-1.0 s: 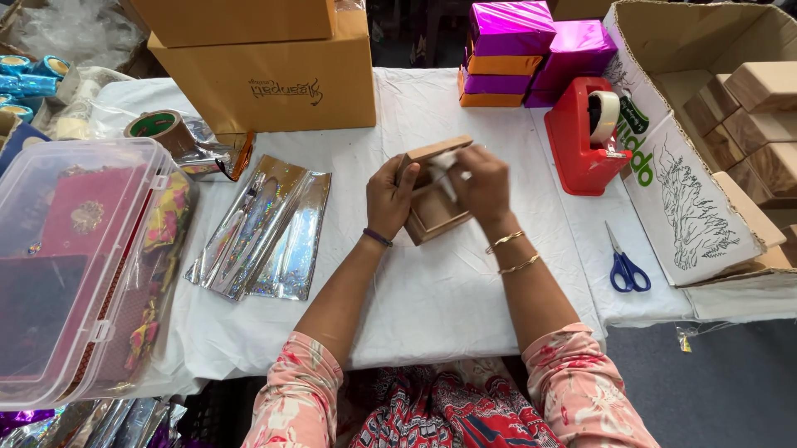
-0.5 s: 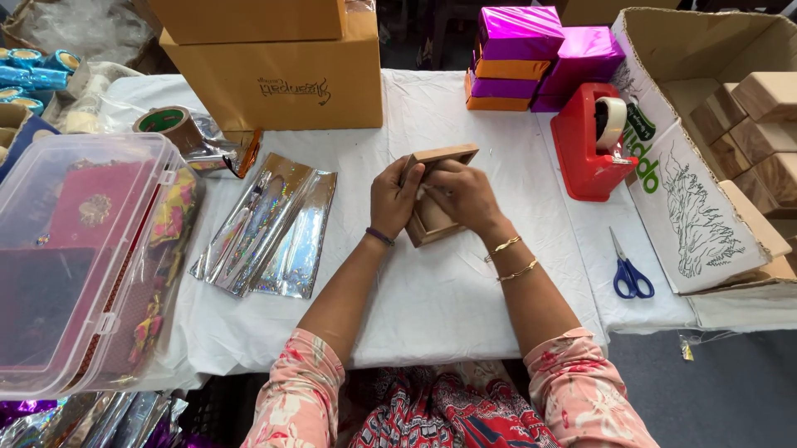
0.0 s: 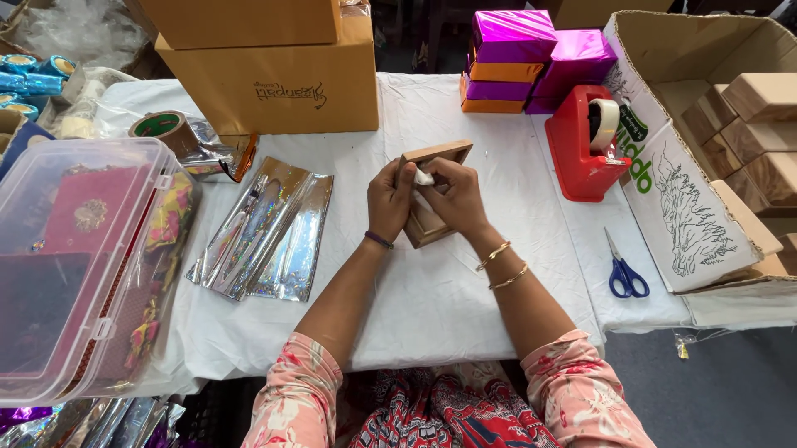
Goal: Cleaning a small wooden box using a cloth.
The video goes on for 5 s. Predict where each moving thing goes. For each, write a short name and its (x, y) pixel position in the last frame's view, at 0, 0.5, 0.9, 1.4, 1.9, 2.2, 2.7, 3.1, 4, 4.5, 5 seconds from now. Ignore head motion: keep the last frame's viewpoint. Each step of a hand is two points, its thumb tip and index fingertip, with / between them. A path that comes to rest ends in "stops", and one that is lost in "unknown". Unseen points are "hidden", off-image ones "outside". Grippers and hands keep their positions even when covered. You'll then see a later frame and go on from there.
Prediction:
white cloth: (423, 178) (426, 177) (451, 172) (417, 188) (437, 178) (420, 193) (423, 181) (422, 189) (452, 172) (435, 185) (426, 192)
right hand: (425, 185)/(428, 174) (435, 182)/(433, 167) (456, 176)/(455, 163) (432, 189)/(425, 176) (442, 188)/(434, 173) (434, 194)/(419, 180) (431, 190)/(430, 188) (433, 190)/(420, 182) (460, 146)/(452, 152) (440, 156)/(432, 158) (428, 164)/(421, 169)

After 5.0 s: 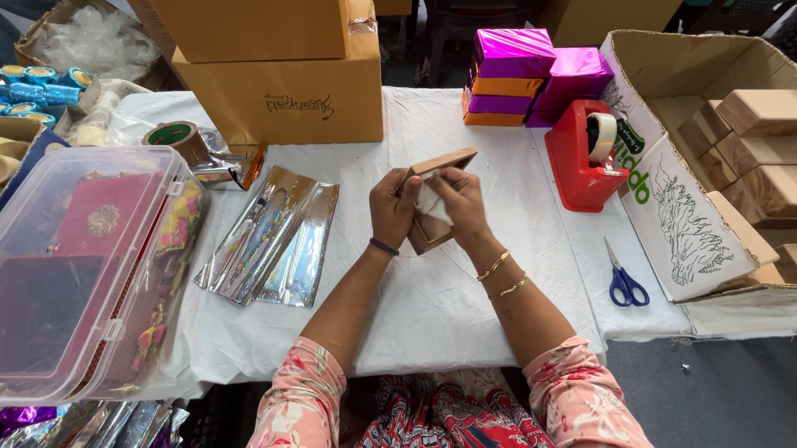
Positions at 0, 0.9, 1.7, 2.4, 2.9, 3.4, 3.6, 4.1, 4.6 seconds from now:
small hinged wooden box: (435, 204) (432, 204) (409, 188) (435, 208) (430, 213) stops
white cloth: (431, 200) (434, 189) (401, 209) (564, 221) stops
clear plastic container lid: (75, 266) (75, 266) (75, 266) (75, 266) (75, 266) (44, 260) (8, 197) (11, 211) outside
left hand: (418, 177)/(418, 179) (410, 172)/(414, 177) (370, 163)/(388, 167) (405, 178)/(423, 175) (324, 141)/(319, 126) (157, 221)/(160, 202) (68, 232)/(62, 226) (51, 307)/(36, 297) outside
right hand: (433, 173)/(426, 178) (435, 193)/(434, 191) (426, 228)/(407, 230) (452, 192)/(467, 153) (445, 195)/(439, 185) (444, 192)/(440, 188) (445, 192)/(445, 193) (447, 191)/(447, 192) (451, 185)/(440, 178)

